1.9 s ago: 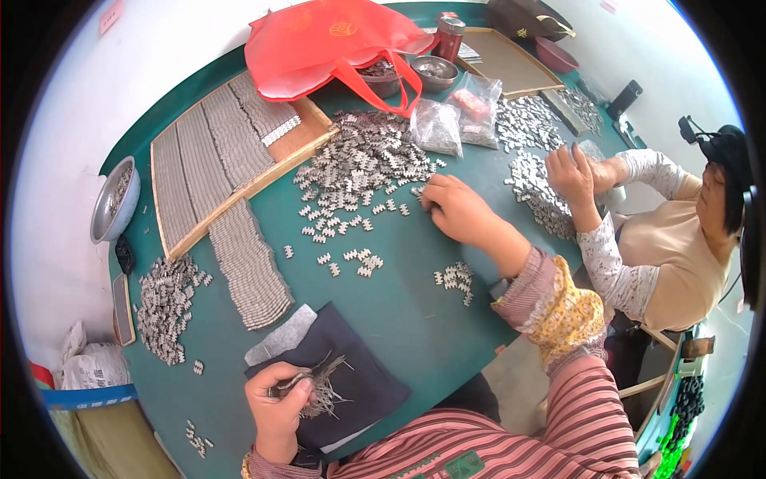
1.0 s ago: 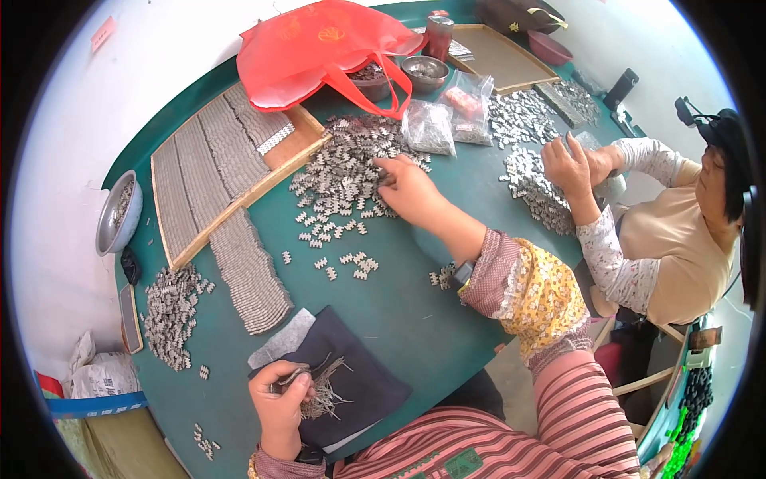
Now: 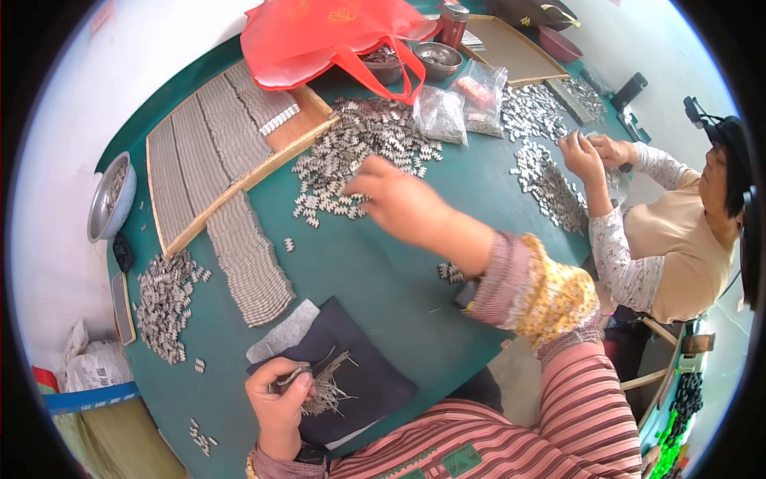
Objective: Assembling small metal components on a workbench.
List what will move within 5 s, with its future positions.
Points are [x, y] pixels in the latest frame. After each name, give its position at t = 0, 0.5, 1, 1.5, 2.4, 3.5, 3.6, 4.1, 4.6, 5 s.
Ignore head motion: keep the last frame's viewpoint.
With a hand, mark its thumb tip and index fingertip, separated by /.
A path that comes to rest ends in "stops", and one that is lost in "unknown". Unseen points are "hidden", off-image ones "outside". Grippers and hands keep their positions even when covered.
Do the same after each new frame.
short metal watch band section: [288, 380] [299, 381] [299, 381] [286, 385] [292, 402] [298, 419] [297, 422] [300, 409] [291, 396] [293, 394]
small toothed metal link: hidden hidden [438, 272] [370, 318] hidden [309, 395] [312, 400] [357, 288] [385, 220] [385, 220]
left hand: [303, 373]/[301, 367] [316, 376]/[313, 369] [314, 373]/[312, 367] [304, 375]/[302, 371] [315, 400]/[302, 388] [319, 428]/[311, 409] [318, 431]/[311, 410] [319, 419]/[313, 402] [311, 396]/[305, 386] [312, 392]/[305, 384]
right hand: [367, 206]/[353, 195] [446, 277]/[438, 266] [443, 276]/[436, 267] [380, 321]/[367, 297] [352, 424]/[311, 401] [340, 413]/[317, 387] [347, 420]/[319, 393] [344, 377]/[330, 367] [420, 262]/[412, 245] [413, 296]/[408, 285]

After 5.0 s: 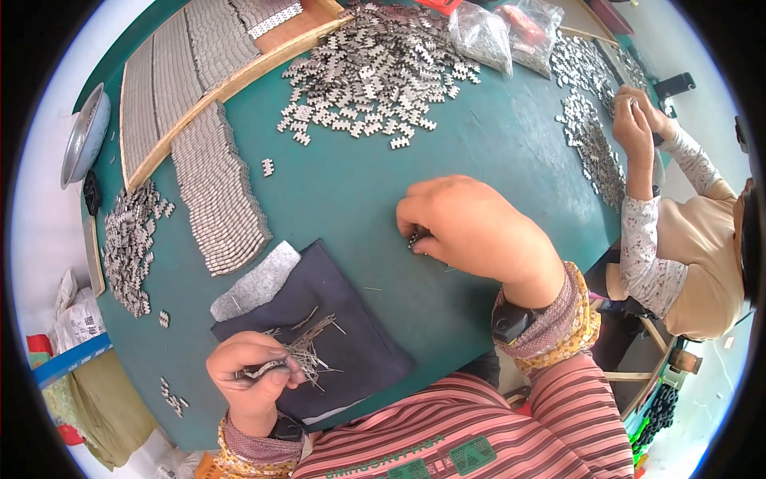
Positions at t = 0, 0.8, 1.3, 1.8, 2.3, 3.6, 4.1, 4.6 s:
small toothed metal link: [415, 239] [343, 388] [348, 423] [401, 152] [401, 152] [401, 152] [401, 152] hidden
small toothed metal link: hidden hidden [420, 248] [420, 248] [402, 237] [382, 445] hidden hidden
small toothed metal link: hidden hidden hidden hidden hidden [443, 227] [443, 227] [427, 230]
right hand: [423, 247]/[419, 232] [378, 394]/[348, 362] [388, 414]/[368, 402] [429, 160]/[427, 145] [419, 233]/[414, 217] [398, 421]/[374, 411] [359, 312]/[340, 305] [449, 209]/[449, 185]

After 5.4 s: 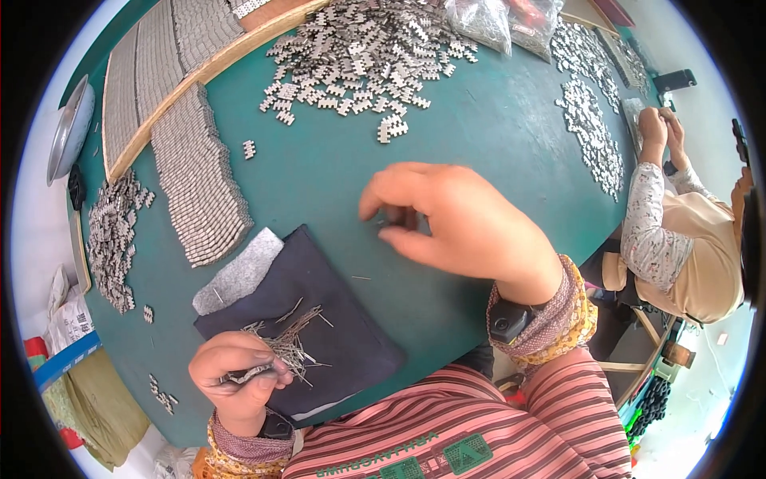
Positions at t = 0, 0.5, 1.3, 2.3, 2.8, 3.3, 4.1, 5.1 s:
small toothed metal link: [462, 210] [462, 210] [462, 210] [464, 205] [361, 280] [338, 297] [307, 321] hidden
left hand: [273, 375]/[263, 357] [273, 375]/[260, 355] [267, 368]/[253, 354] [272, 373]/[264, 353] [271, 372]/[262, 355] [271, 373]/[262, 355] [285, 379]/[272, 371] [281, 378]/[267, 361]
right hand: [400, 227]/[388, 212] [412, 443]/[359, 434] [360, 344]/[339, 328] [470, 218]/[466, 197] [376, 280]/[347, 259] [399, 456]/[346, 437] [336, 317]/[317, 313] [393, 220]/[381, 210]

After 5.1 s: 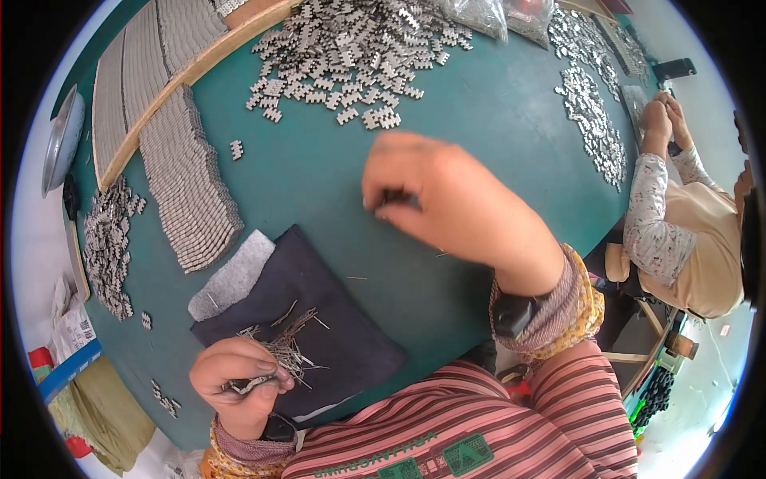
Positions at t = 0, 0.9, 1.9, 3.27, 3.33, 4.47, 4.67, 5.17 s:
small toothed metal link: hidden [395, 227] [316, 467] hidden hidden hidden hidden hidden
small toothed metal link: [432, 232] [432, 232] [432, 232] [434, 230] [432, 220] [342, 389] [311, 441] hidden
left hand: [277, 384]/[263, 366] [273, 373]/[264, 360] [288, 376]/[277, 365] [282, 369]/[273, 358] stops
right hand: [387, 217]/[374, 207] [406, 225]/[398, 213] [351, 461]/[318, 455] [444, 231]/[437, 218] [442, 226]/[432, 213] outside [373, 466]/[323, 470] outside

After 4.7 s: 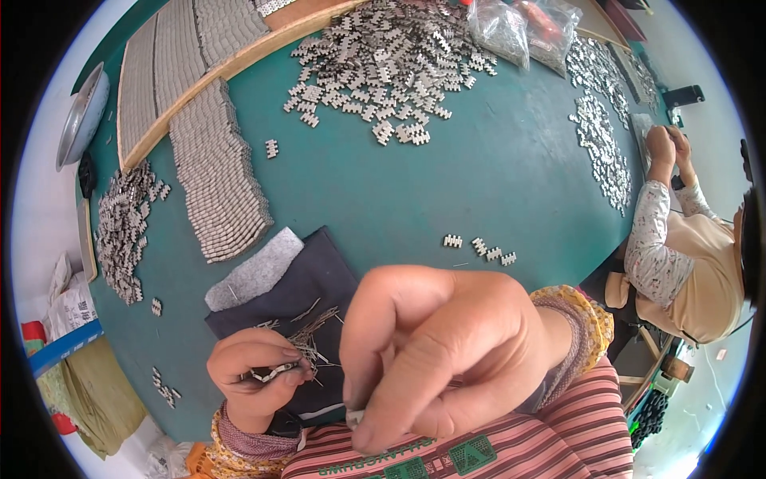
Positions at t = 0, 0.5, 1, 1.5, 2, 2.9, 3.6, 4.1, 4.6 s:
small toothed metal link: [451, 241] [451, 241] [451, 241] [453, 249] [360, 408] hidden hidden hidden hidden
small toothed metal link: [479, 247] [479, 247] [479, 247] [479, 247] [479, 247] hidden [472, 245] [412, 290] hidden
right hand: [406, 444]/[366, 446] [430, 470]/[402, 478] [460, 180]/[449, 159] [453, 254]/[448, 244] [400, 409]/[357, 368] [428, 215]/[414, 203] [477, 247]/[464, 237] [423, 302]/[405, 260] [414, 476]/[384, 462]

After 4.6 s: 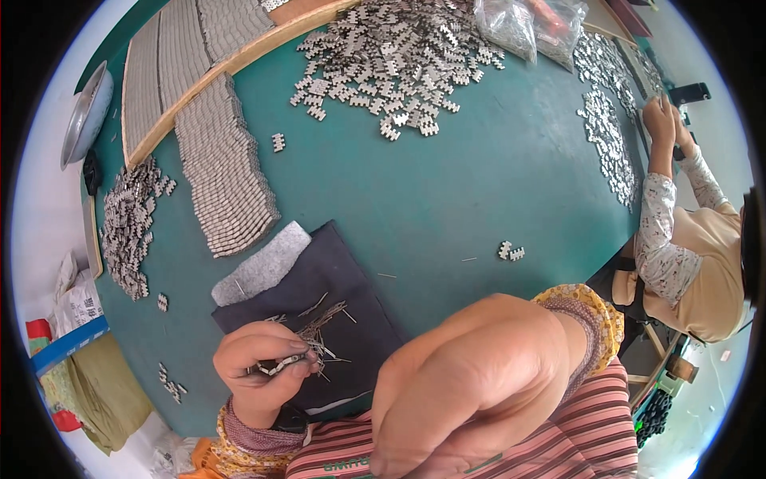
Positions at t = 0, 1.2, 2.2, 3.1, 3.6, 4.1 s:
small toothed metal link: [505, 250] [500, 247] [428, 476] hidden hidden hidden
left hand: [307, 357]/[298, 348] [305, 357]/[292, 340] [304, 353]/[293, 345] [303, 355]/[294, 346] [296, 349]/[284, 337] [295, 352]/[283, 337]
right hand: [419, 475]/[389, 461] [504, 254]/[498, 235] [462, 456]/[438, 451] [453, 329]/[432, 329] [530, 195]/[526, 167] [506, 308]/[494, 264]

